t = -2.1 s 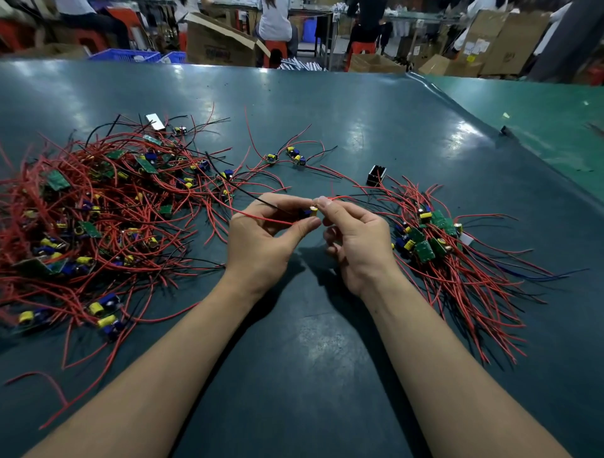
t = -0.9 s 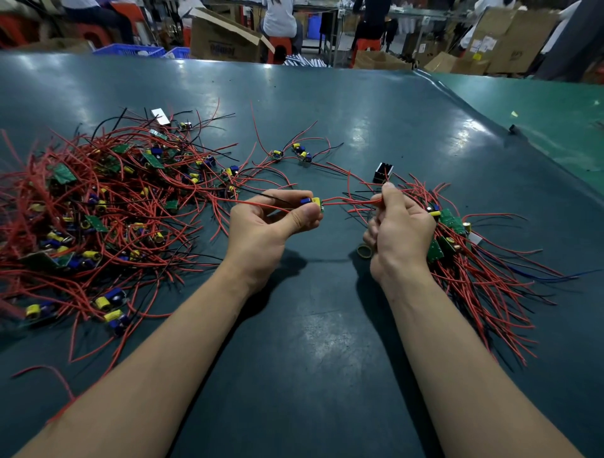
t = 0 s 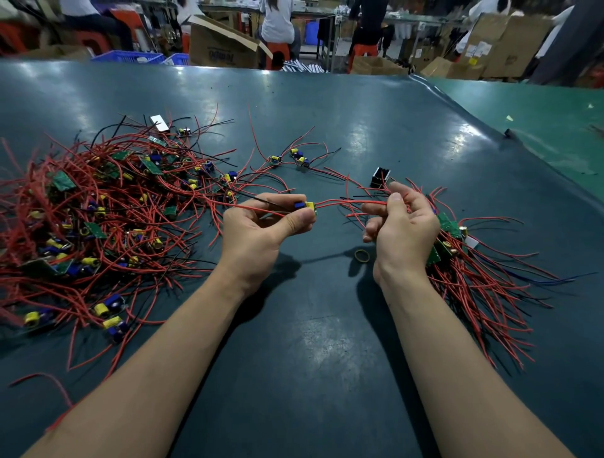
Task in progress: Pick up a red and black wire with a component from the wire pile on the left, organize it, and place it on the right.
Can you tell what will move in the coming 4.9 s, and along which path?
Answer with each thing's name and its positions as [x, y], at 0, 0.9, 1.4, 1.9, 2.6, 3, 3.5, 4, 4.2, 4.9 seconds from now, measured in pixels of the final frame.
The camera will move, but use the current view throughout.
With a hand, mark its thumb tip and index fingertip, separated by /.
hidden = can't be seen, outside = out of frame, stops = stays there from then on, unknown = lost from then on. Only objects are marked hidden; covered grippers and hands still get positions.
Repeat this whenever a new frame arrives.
small circuit board with red and black wires: [306, 206] [299, 191] [304, 198] hidden hidden hidden hidden hidden hidden hidden
small circuit board with red and black wires: hidden hidden hidden hidden hidden hidden hidden [322, 216] [306, 220] [312, 214]
left hand: [311, 215]/[304, 203] [304, 196]/[297, 189] [295, 189]/[305, 190] [294, 202]/[303, 216] [187, 217]/[174, 211] [175, 213]/[170, 205] [197, 177]/[180, 174] [324, 222]/[312, 185] [298, 225]/[294, 193] [303, 214]/[299, 206]
right hand: [395, 197]/[388, 187] [310, 200]/[293, 196] [309, 198]/[305, 208] [397, 202]/[380, 204] [333, 204]/[318, 211] [326, 207]/[312, 215] [324, 207]/[310, 214] [325, 192]/[318, 195] [320, 201]/[323, 196] [320, 205]/[320, 201]

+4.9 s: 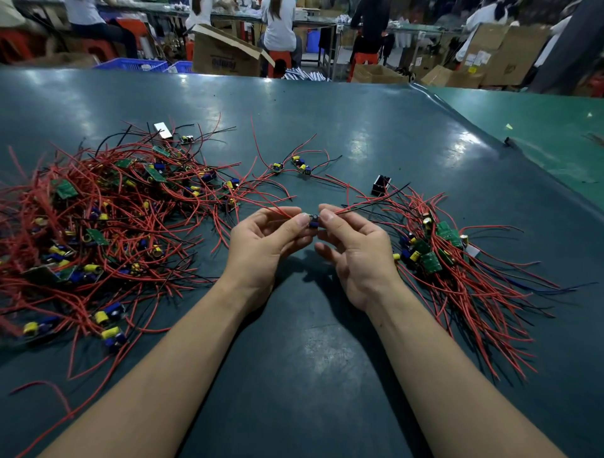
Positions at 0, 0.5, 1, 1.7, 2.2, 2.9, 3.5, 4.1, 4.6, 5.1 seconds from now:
small circuit board with red and black wires: [313, 222] [311, 216] [306, 218] [301, 214] [280, 237] [304, 265] [305, 271] [307, 277] [307, 285] [309, 279]
left hand: [305, 223]/[300, 214] [301, 216]/[299, 211] [298, 216]/[297, 214] [292, 213]/[292, 210] [292, 203]/[307, 208] [330, 236]/[340, 245] [334, 246]/[339, 255] [337, 253]/[344, 261] [342, 263]/[347, 269] [344, 258]/[345, 263]
right hand: [322, 214]/[321, 209] [347, 201]/[344, 201] [386, 205]/[377, 205] [407, 199]/[405, 193] [386, 183]/[346, 202] [334, 205]/[328, 228] [343, 227]/[330, 212] [353, 208]/[346, 200] [353, 204]/[345, 199] [382, 189]/[363, 195]

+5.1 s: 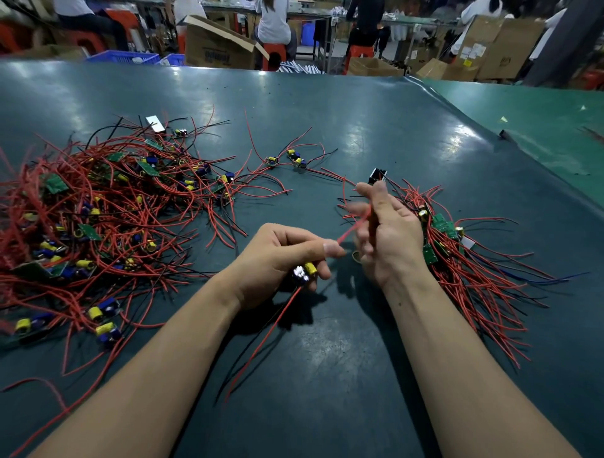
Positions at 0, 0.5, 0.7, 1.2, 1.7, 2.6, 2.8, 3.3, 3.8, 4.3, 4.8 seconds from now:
small circuit board with red and black wires: [305, 272] [298, 235] [404, 177] hidden hidden hidden hidden hidden hidden hidden hidden
small circuit board with red and black wires: hidden hidden hidden hidden hidden hidden hidden [311, 180] [333, 214] [311, 214] [306, 213]
left hand: [340, 250]/[341, 255] [285, 190]/[300, 198] [224, 173]/[248, 180] [254, 184]/[265, 192] [175, 216]/[160, 209] [169, 206]/[147, 210] [162, 206]/[154, 215] [275, 193]/[273, 195] [287, 198]/[249, 189] [299, 211]/[305, 221] [300, 224]/[297, 212]
right hand: [378, 181]/[358, 187] [299, 221]/[296, 234] [408, 175]/[397, 176] [380, 207]/[369, 206] [336, 212]/[320, 223] [329, 214]/[315, 225] [328, 213]/[315, 225] [314, 194]/[299, 208] [331, 205]/[333, 198] [312, 215]/[321, 208] [319, 211]/[325, 205]

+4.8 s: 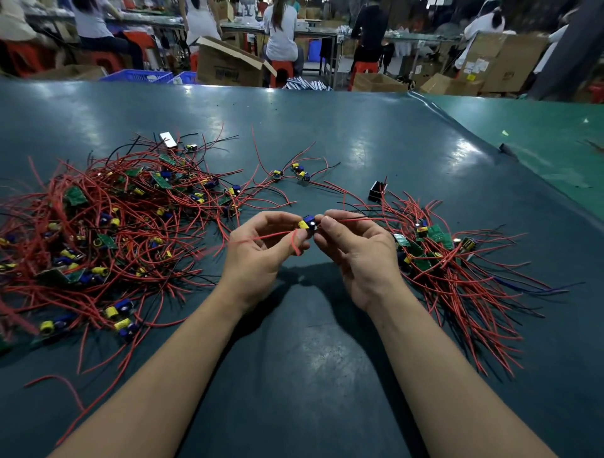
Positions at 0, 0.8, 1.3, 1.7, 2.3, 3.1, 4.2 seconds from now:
small circuit board with red and black wires: [308, 225] [305, 222] [310, 226] [297, 217] [279, 207] [290, 219] [283, 213]
left hand: [301, 235]/[299, 223] [306, 233]/[299, 220] [314, 240]/[305, 225] [301, 229]/[293, 221] [286, 215]/[274, 211] [301, 225]/[306, 214] [289, 216]/[291, 216]
right hand: [320, 223]/[326, 217] [331, 214]/[326, 208] [318, 217]/[318, 226] [374, 204]/[369, 209] [399, 202]/[357, 212] [312, 218]/[320, 218] [366, 207]/[362, 218]

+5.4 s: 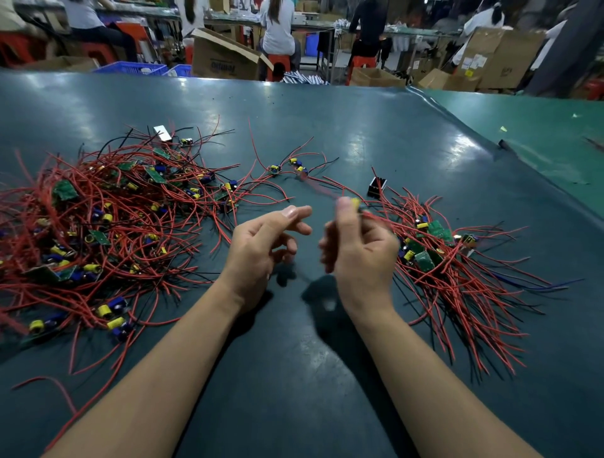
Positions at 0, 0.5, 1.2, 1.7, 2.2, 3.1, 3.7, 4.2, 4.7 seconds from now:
small circuit board with red and black wires: hidden hidden hidden hidden hidden [342, 199] [323, 228] [296, 215] [301, 227]
left hand: [291, 212]/[311, 215] [286, 213]/[297, 218] [163, 223]/[144, 225] [137, 180]/[79, 139] [274, 210]/[280, 184] [257, 216]/[224, 187] [332, 245]/[320, 207] [301, 221]/[301, 215] [305, 230]/[308, 228]
right hand: [341, 197]/[327, 231] [363, 208]/[344, 223] [340, 209]/[326, 230] [337, 209]/[325, 231] [285, 244]/[292, 209] [375, 197]/[359, 202] [333, 210]/[327, 219] [317, 208]/[308, 205] [313, 219]/[312, 220]

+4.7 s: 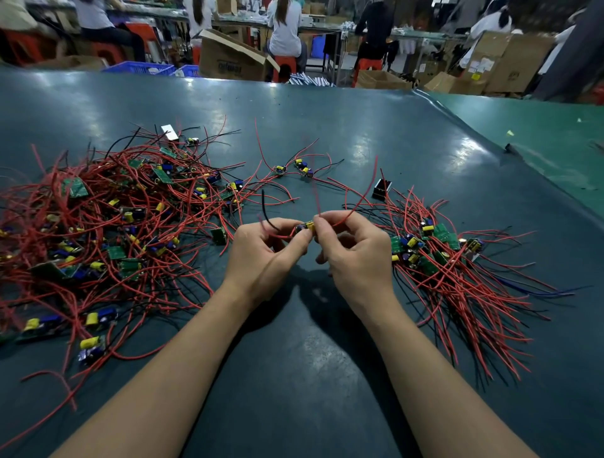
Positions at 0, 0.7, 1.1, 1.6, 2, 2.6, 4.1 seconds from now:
small circuit board with red and black wires: [306, 228] [311, 224] [313, 231] [308, 228] [307, 228] [290, 212] [310, 259]
left hand: [309, 230]/[313, 229] [308, 229]/[312, 229] [311, 234]/[314, 239] [303, 231]/[310, 236] [301, 231]/[308, 237] [285, 217]/[289, 223] [316, 240]/[325, 248]
right hand: [318, 220]/[317, 221] [319, 216]/[320, 222] [357, 210]/[358, 213] [390, 199]/[389, 208] [405, 205]/[410, 206] [380, 200]/[379, 203] [321, 221]/[320, 231]

